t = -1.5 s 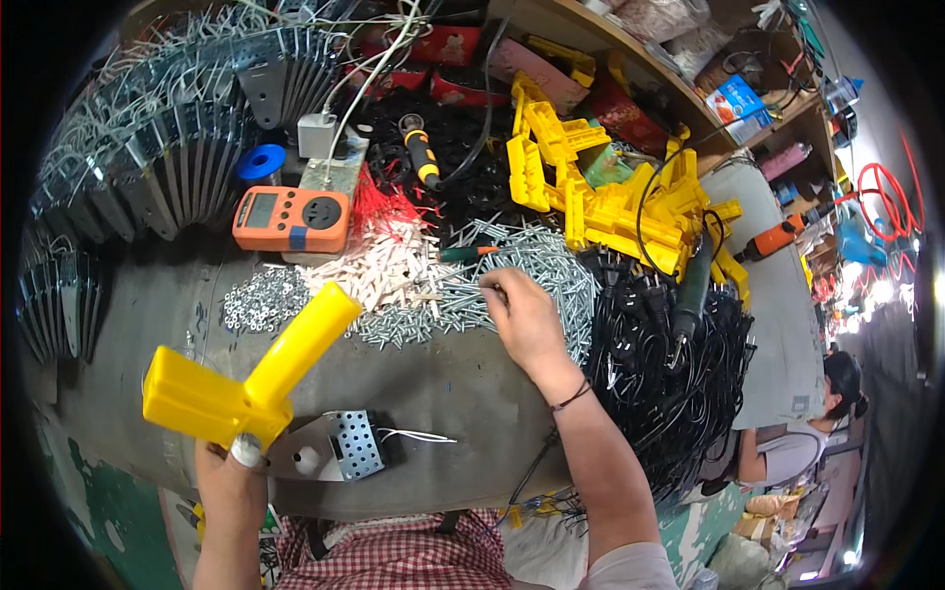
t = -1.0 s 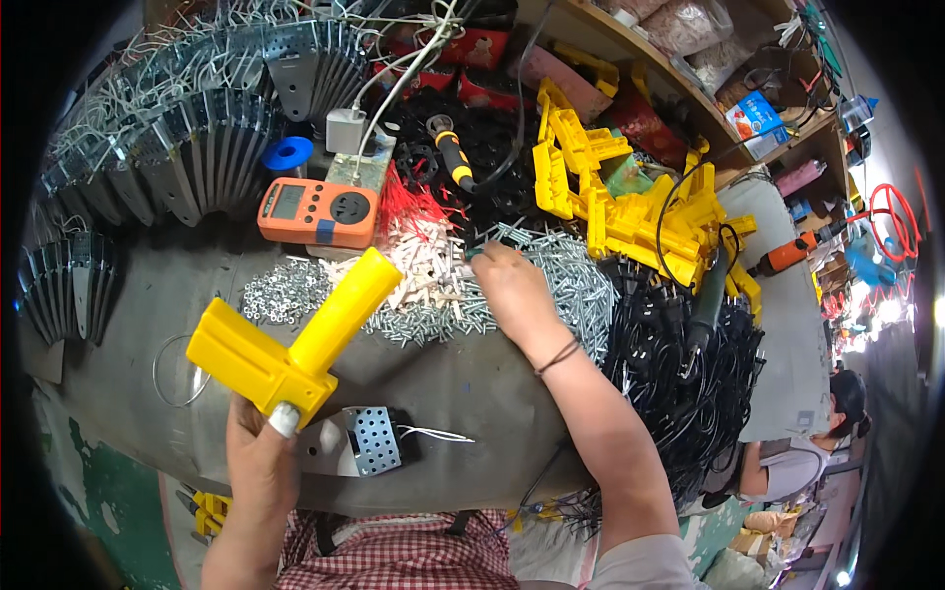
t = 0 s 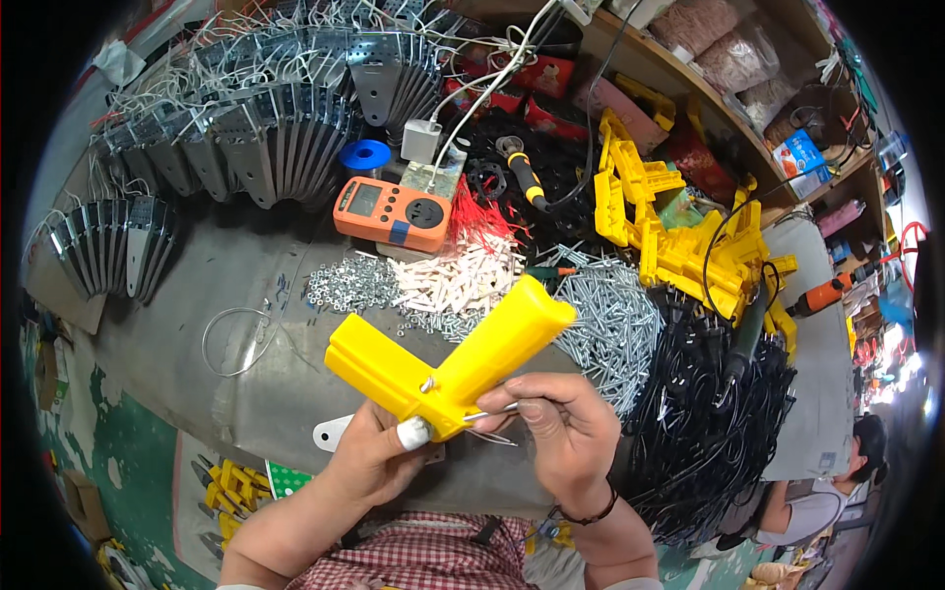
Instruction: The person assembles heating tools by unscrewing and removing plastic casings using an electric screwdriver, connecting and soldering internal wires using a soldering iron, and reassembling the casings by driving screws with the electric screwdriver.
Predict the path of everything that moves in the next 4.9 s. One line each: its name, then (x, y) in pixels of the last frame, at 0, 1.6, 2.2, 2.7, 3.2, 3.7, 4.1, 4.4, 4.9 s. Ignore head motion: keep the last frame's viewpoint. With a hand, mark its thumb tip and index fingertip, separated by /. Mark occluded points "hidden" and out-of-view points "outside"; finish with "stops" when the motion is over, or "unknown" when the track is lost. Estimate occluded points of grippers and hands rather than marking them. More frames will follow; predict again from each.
yellow plastic casing half: (443, 383) (469, 419) (474, 438) (457, 440) (451, 442) (458, 440) stops
perforated metal heating plate: (347, 435) (379, 439) (374, 447) (362, 448) (362, 449) (363, 450) (363, 444) (373, 441) (374, 444)
dark green electric screwdriver: (746, 333) (758, 327) (658, 374) (625, 397) (625, 426) (616, 425) stops
long silver screw: (487, 413) (497, 452) (501, 472) (489, 474) (489, 476) hidden hidden hidden hidden
left hand: (420, 421)/(440, 381) (441, 470)/(434, 407) (446, 478)/(439, 419) (418, 484)/(427, 420) (420, 486)/(430, 420) (428, 488)/(433, 420) (430, 485)/(431, 416) (384, 343)/(383, 328) (399, 435)/(383, 429)
right hand: (521, 403)/(507, 382) (749, 331)/(780, 310) (646, 400)/(686, 346) (658, 390)/(645, 363) (680, 416)/(660, 392) (669, 418)/(652, 397) (659, 409)/(640, 386) stops

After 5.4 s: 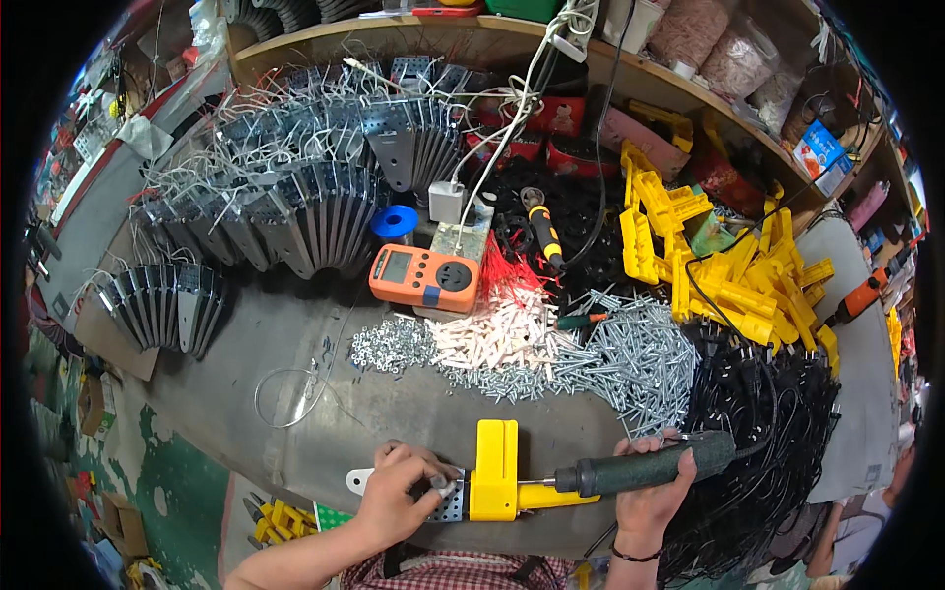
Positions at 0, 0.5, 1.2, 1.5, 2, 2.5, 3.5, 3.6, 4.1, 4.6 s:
yellow plastic casing half: (499, 484) (500, 478) (502, 481) (501, 483) (504, 483) (505, 480) (495, 467) stops
perforated metal heating plate: (416, 491) (417, 483) (415, 488) (416, 487) (412, 486) (410, 484) (418, 476) (418, 476) (416, 468) (410, 468)
dark green electric screwdriver: (645, 466) (639, 457) (635, 462) (636, 463) (637, 466) (642, 465) (639, 483) stops
left hand: (439, 490)/(433, 482) (436, 485)/(429, 473) (437, 490)/(446, 470) (437, 489)/(444, 472) (435, 493)/(448, 475) (447, 494)/(458, 476) (433, 394)/(438, 382) (437, 407)/(446, 394) (438, 505)/(433, 501) (435, 496)/(434, 483)
right hand: (692, 448)/(672, 430) (698, 441)/(679, 423) (702, 442)/(682, 421) (701, 445)/(683, 425) (701, 446)/(685, 427) (709, 449)/(693, 424) (703, 476)/(691, 446) (701, 477)/(688, 445) (700, 469)/(684, 442) (700, 474)/(684, 452)

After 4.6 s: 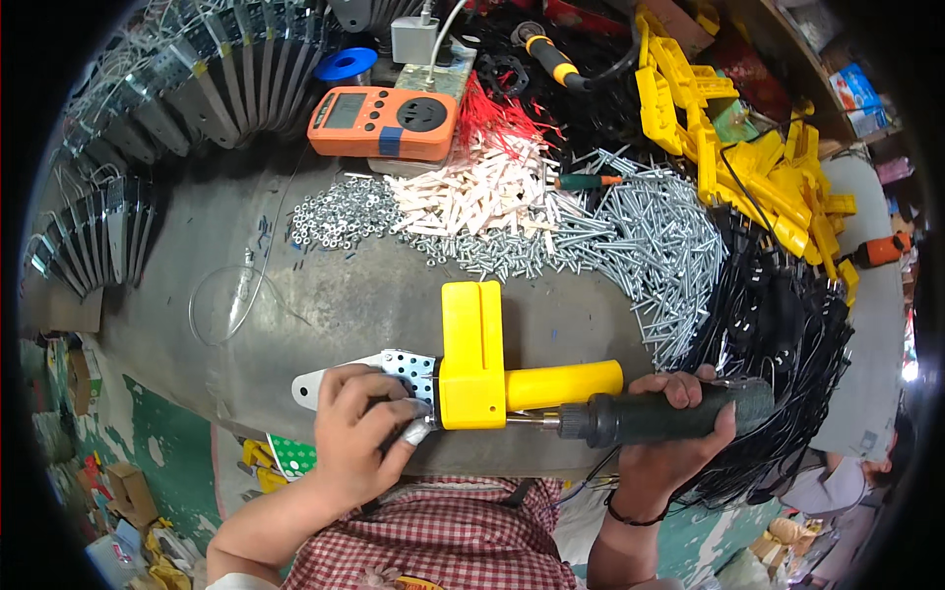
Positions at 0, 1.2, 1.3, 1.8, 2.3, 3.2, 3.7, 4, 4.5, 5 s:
yellow plastic casing half: (480, 376) (429, 423) (467, 423) (492, 448) stops
perforated metal heating plate: (376, 385) (331, 398) (373, 401) (399, 423) stops
dark green electric screwdriver: (664, 413) (847, 277) stops
black power cord with plug: hidden hidden (786, 399) (850, 395) (694, 332) (694, 327) (693, 327) (691, 329) (691, 329) (683, 326)
left hand: (410, 420)/(408, 405) (335, 376)/(325, 346) (372, 402)/(363, 377) (675, 541)/(718, 447) (413, 241)/(425, 214) (451, 371)/(458, 351) (437, 375)/(443, 359) (438, 386)/(438, 367) (445, 377)/(436, 355) (476, 394)/(488, 380)
right hand: (733, 405)/(715, 373) (773, 377)/(801, 366) (779, 387)/(809, 373) (894, 324)/(912, 283) (530, 349)/(515, 328) (529, 388)/(525, 378) (521, 380)/(525, 375) (520, 386)/(534, 390) (514, 388)/(527, 392) (509, 403)/(509, 327)

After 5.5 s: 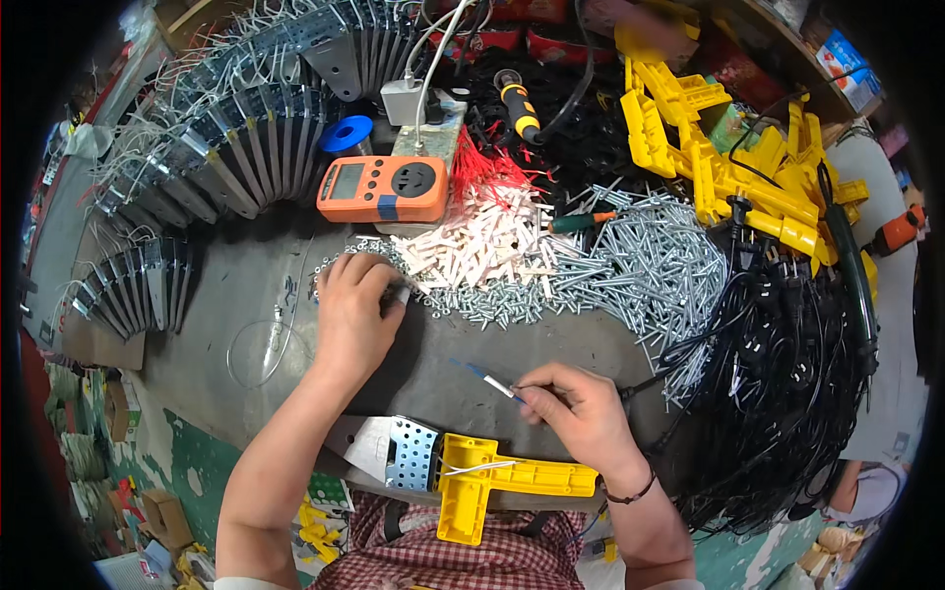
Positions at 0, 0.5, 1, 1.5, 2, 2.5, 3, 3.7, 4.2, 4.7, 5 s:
black power cord with plug: (682, 361) (684, 353) (692, 351) (690, 350) (687, 354) (688, 352) (689, 355) (698, 354) (696, 353) (700, 347) (692, 341)
white insulating sleeve: (499, 386) (532, 461) (518, 440) (513, 432) (502, 441) (492, 412) (511, 402) hidden hidden hidden hidden
white insulating sleeve: hidden (441, 382) (460, 387) (452, 408) (455, 395) (493, 391) hidden hidden hidden hidden hidden
short red wire: hidden hidden hidden hidden hidden hidden hidden hidden hidden (524, 348) (494, 368)
left hand: (391, 298)/(392, 280) (454, 398)/(443, 377) (461, 400)/(459, 386) (459, 433)/(465, 406) (470, 416)/(461, 400) (480, 419)/(484, 390) (436, 405)/(454, 386) (478, 197)/(486, 186) (475, 189)/(485, 177) (477, 360)/(480, 344) (470, 416)/(477, 362)
right hand: (523, 395)/(516, 384) (521, 429)/(515, 423) (515, 418)/(519, 410) (520, 401)/(532, 400) (509, 419)/(510, 406) (518, 402)/(517, 356) (512, 417)/(510, 358) (509, 377)/(510, 375) (518, 348)/(514, 353) (511, 356)/(512, 346) (525, 367)/(530, 361)

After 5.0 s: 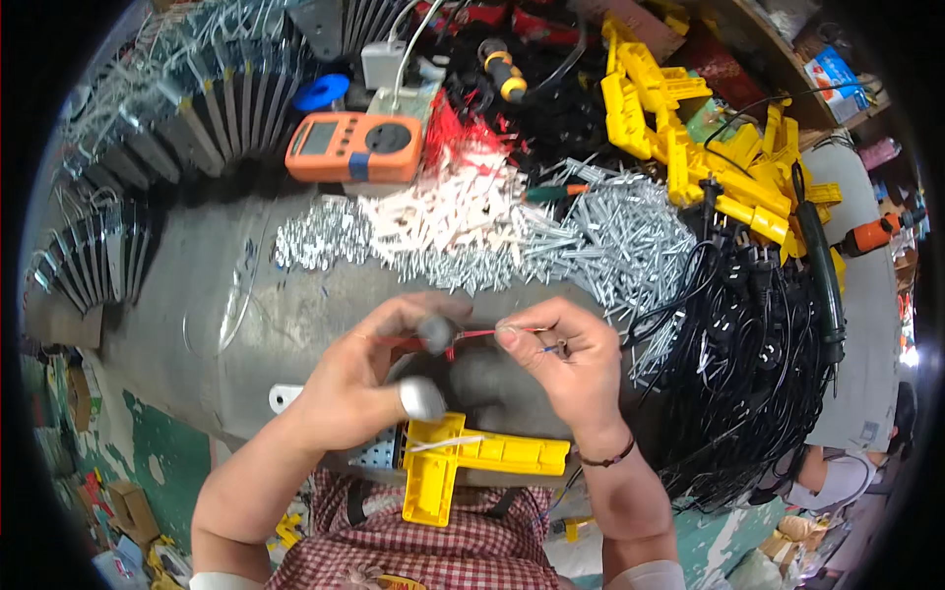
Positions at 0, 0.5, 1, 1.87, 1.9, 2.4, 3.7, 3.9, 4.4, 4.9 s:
black power cord with plug: (672, 313) (653, 323) (661, 328) (659, 330) (660, 330) (657, 333) (664, 319) (657, 321) (655, 335) (649, 340)
short red wire: (465, 335) (433, 353) (458, 389) (410, 388) (409, 388) hidden hidden (375, 345) (415, 352) (425, 351)
left hand: (442, 386)/(448, 328) (409, 360)/(408, 348) (433, 404)/(422, 390) (439, 394)/(443, 369) (440, 396)/(444, 369) (447, 407)/(455, 365) (420, 379)/(421, 315) (433, 376)/(416, 305) (399, 430)/(418, 394) (431, 416)/(447, 397)
right hand: (498, 334)/(502, 328) (494, 431)/(481, 423) (485, 387)/(485, 374) (485, 392)/(483, 379) (484, 391)/(482, 378) (468, 380)/(470, 381) (460, 372)/(455, 359) (458, 381)/(461, 366) (459, 343)/(459, 333) (482, 418)/(487, 405)

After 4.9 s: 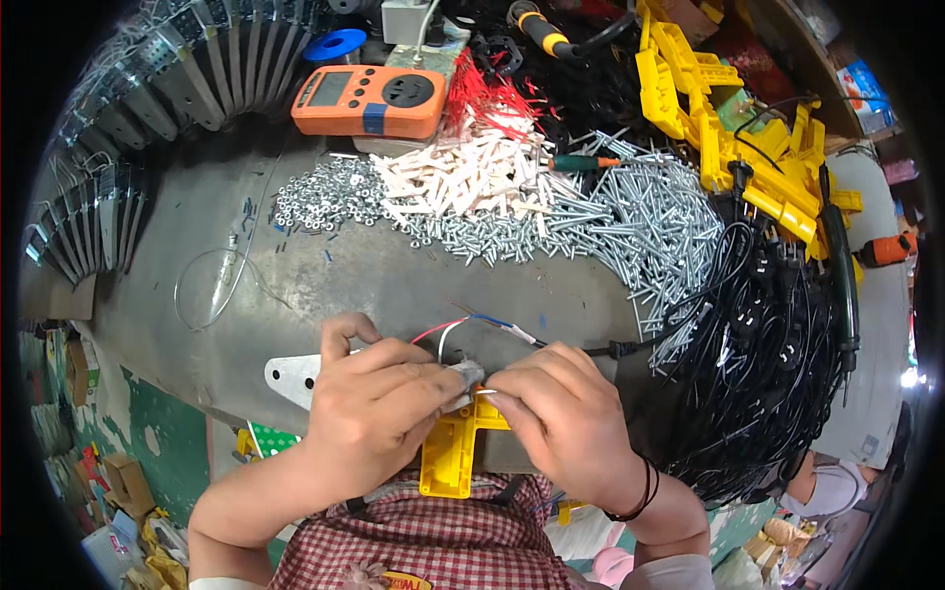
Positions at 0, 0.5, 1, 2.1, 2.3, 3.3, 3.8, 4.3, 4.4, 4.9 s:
black and yellow soldering iron: (542, 31) (542, 31) (542, 31) (542, 31) (542, 31) (542, 31) (683, 66) (608, 165) stops
black power cord with plug: (679, 327) (692, 322) (692, 320) (688, 320) (688, 313) (613, 359) stops
loop of solder wire: (210, 288) (210, 288) (210, 288) (210, 288) (210, 288) (186, 294) (283, 231) (297, 246) stops
white insulating sleeve: (521, 335) (508, 330) hidden hidden hidden hidden (531, 379) (531, 379) (531, 379) hidden
left hand: (439, 397)/(458, 378) (451, 405)/(456, 382) (447, 384)/(452, 362) (453, 376)/(478, 342) (444, 379)/(476, 329) (257, 312)/(270, 290) (403, 324)/(415, 268) (411, 345)/(419, 289) (419, 345)/(429, 287) (419, 348)/(437, 277)
right hand: (494, 402)/(501, 388) (486, 330)/(486, 281) (518, 349)/(512, 338) (495, 384)/(495, 369) (503, 366)/(501, 347) (527, 294)/(529, 285) (642, 55)/(654, 65) (599, 132)/(580, 164) (598, 133)/(579, 164) (606, 129)/(588, 159)

